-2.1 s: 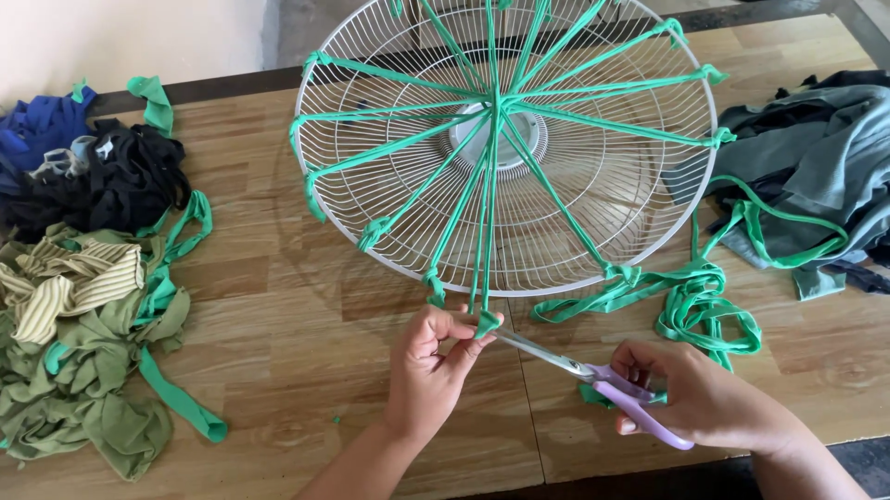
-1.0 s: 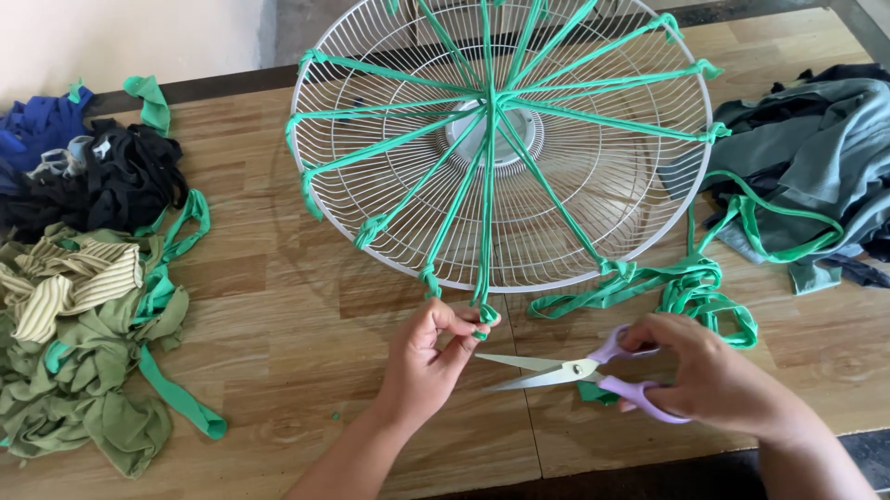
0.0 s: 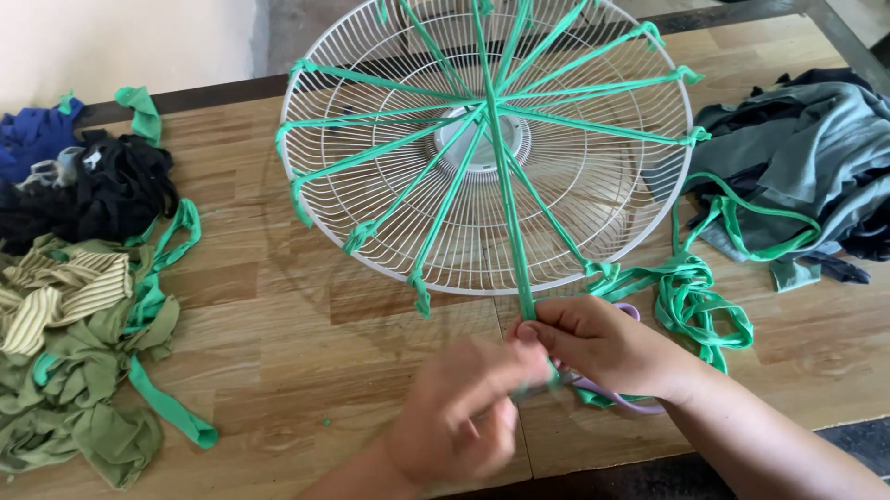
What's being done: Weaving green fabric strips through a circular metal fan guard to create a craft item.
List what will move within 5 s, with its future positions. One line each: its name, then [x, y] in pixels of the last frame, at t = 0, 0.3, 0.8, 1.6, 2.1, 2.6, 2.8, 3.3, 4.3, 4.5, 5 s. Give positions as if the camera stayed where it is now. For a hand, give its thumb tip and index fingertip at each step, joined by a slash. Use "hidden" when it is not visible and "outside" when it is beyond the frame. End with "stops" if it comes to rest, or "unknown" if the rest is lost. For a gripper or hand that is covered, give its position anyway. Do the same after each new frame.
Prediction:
white round wire fan guard: [484, 128] [484, 128] [484, 128] [484, 128] [484, 128] [471, 148] [472, 155] [472, 155] [468, 166] [481, 164] [468, 176]
short doubled green fabric strip: [521, 278] [508, 276] [519, 268] [505, 260] [472, 260] [486, 268] [481, 266] [453, 227] [465, 163] [473, 160] [476, 271]
left hand: [510, 404]/[542, 368] [509, 212]/[478, 170] [530, 210]/[507, 199] [507, 227]/[503, 187] [475, 215]/[478, 194] [495, 292]/[502, 250] [479, 276]/[485, 245] [469, 274]/[477, 254] [490, 171]/[478, 168] [483, 168]/[498, 174] [506, 332]/[499, 351]
right hand: [526, 337]/[521, 359] [517, 347]/[503, 363] [526, 342]/[522, 362] [533, 311]/[526, 312] [503, 238]/[522, 242] [507, 270]/[508, 263] [496, 226]/[515, 204] [461, 237]/[474, 247] [459, 131]/[475, 151] [463, 133]/[470, 145] [515, 334]/[509, 307]

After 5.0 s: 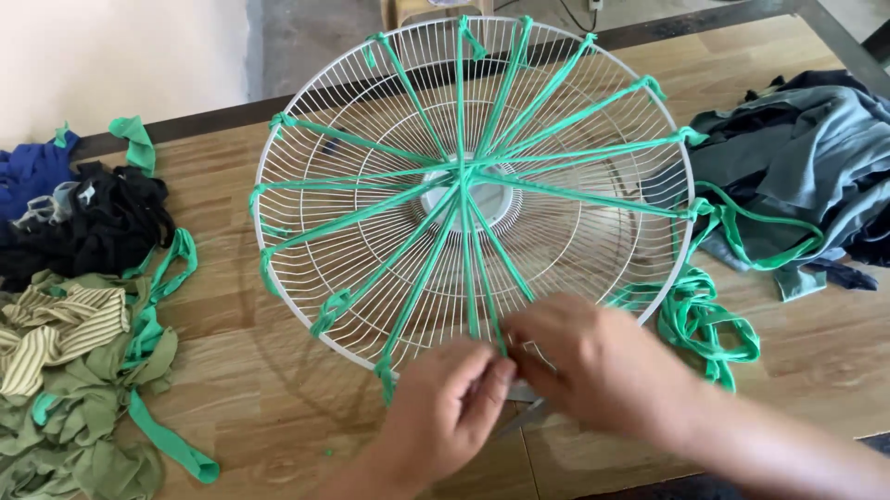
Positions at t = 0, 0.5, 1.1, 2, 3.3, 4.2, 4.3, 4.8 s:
short doubled green fabric strip: [481, 303] [507, 314] [500, 306] [502, 321] [507, 322] [500, 322] stops
left hand: [514, 370]/[506, 388] [556, 408]/[533, 416] [469, 381]/[477, 316] [491, 388]/[522, 336] [517, 392]/[524, 361] [512, 390]/[529, 363] [514, 388]/[525, 369] [511, 387]/[524, 356]
right hand: [523, 367]/[516, 341] [535, 329]/[529, 317] [516, 351]/[538, 366] [525, 400]/[542, 418] [526, 407]/[542, 407] [560, 400]/[575, 403] [550, 380]/[553, 377] [514, 450]/[526, 451]

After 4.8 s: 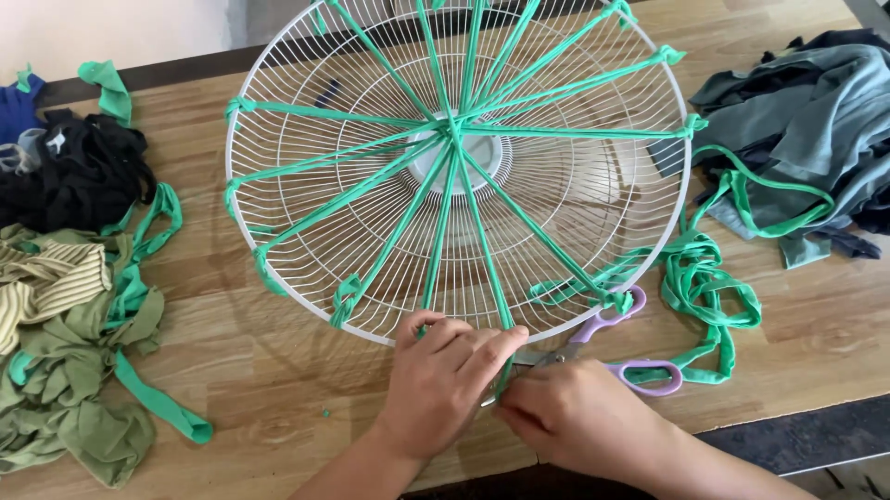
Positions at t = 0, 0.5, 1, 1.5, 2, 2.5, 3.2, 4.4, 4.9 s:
left hand: [508, 355]/[523, 323] [519, 360]/[526, 334] [515, 347]/[513, 347] [505, 352]/[509, 339] [497, 357]/[513, 335] [506, 365]/[523, 324] [507, 378]/[530, 339] [500, 346]/[514, 302] [514, 354]/[524, 329]
right hand: [509, 418]/[521, 419] [512, 397]/[528, 398] [550, 317]/[530, 305] [529, 337]/[510, 344] [523, 358]/[507, 385] [511, 351]/[497, 357] [519, 354]/[510, 361] [516, 349]/[506, 361] [540, 427]/[506, 413]

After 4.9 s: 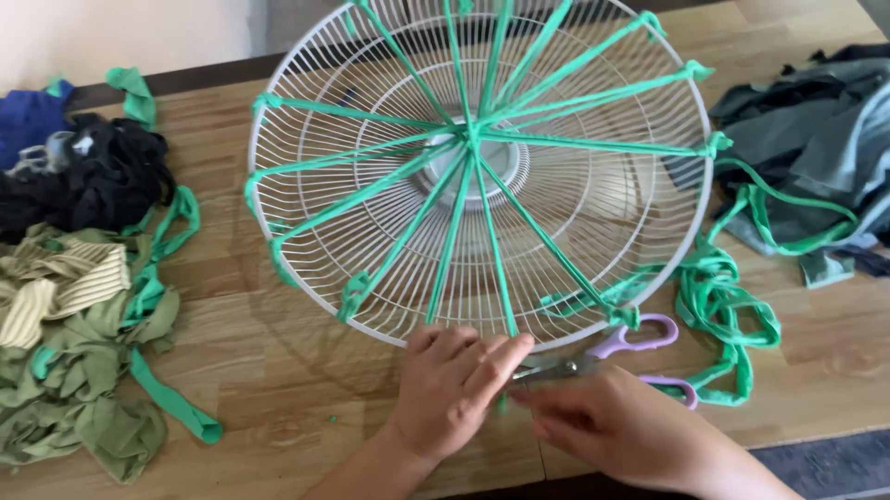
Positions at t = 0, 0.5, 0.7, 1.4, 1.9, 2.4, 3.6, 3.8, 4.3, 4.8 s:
short doubled green fabric strip: [505, 294] [496, 291] [499, 287] [492, 290] [493, 298] [469, 275] [468, 273] [476, 272] [473, 268] [488, 265]
left hand: [520, 361]/[530, 336] [523, 362]/[533, 340] [516, 361]/[533, 336] [506, 344]/[483, 287] [519, 356]/[484, 277] [459, 320]/[461, 317] [461, 325]/[450, 323] [466, 319]/[459, 312] [467, 326]/[461, 313] [485, 333]/[482, 325]
right hand: [547, 434]/[513, 420] [528, 352]/[515, 353] [538, 348]/[540, 347] [528, 339]/[529, 333] [535, 332]/[520, 320] [515, 332]/[484, 328] [488, 337]/[495, 328] [487, 331]/[490, 322] [488, 329]/[480, 305] [501, 318]/[485, 282]

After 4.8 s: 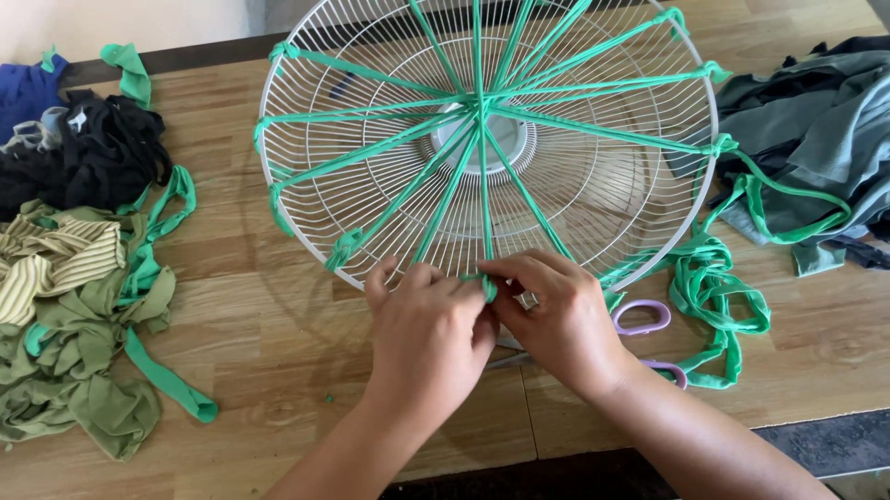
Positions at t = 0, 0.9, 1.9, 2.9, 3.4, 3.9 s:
white round wire fan guard: [487, 133] [483, 132] [481, 138] [476, 133] [470, 140] [470, 140]
short doubled green fabric strip: [488, 247] [489, 255] [500, 260] [492, 259] [501, 264] [514, 260]
left hand: [483, 315]/[481, 306] [484, 310]/[466, 287] [496, 310]/[470, 286] [496, 308]/[467, 284] [494, 309]/[475, 289] [521, 332]/[546, 278]
right hand: [500, 300]/[485, 263] [512, 310]/[495, 295] [528, 310]/[509, 305] [512, 325]/[517, 299] [530, 333]/[531, 313] [543, 306]/[550, 323]

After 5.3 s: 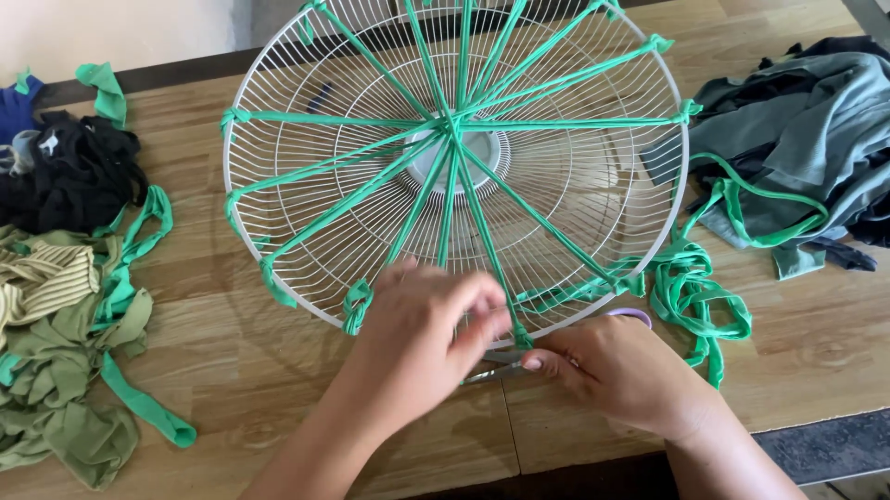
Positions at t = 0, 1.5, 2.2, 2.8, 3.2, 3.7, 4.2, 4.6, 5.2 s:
white round wire fan guard: [456, 153] [433, 135] stops
purple-handled scissors: [521, 364] [521, 364] [521, 364] [521, 364] [563, 324] [553, 329] stops
long tangled green fabric strip: [688, 285] [631, 286] [674, 329] [720, 203] [664, 264] [620, 401] [526, 411] [580, 376] [574, 356]
left hand: [506, 319]/[494, 313] [558, 355]/[579, 316] [399, 324]/[408, 314] [635, 377]/[671, 362] [559, 338]/[575, 315] [646, 442]/[608, 281] [229, 314]/[262, 331] [553, 404]/[556, 384] [558, 401]/[559, 385]
right hand: [529, 364]/[567, 379] [622, 304]/[613, 288] [643, 330]/[618, 312] [684, 264]/[694, 181] [671, 350]/[671, 334] [632, 378]/[638, 362] [640, 331]/[601, 326] [605, 332]/[604, 322] [601, 349]/[586, 334]

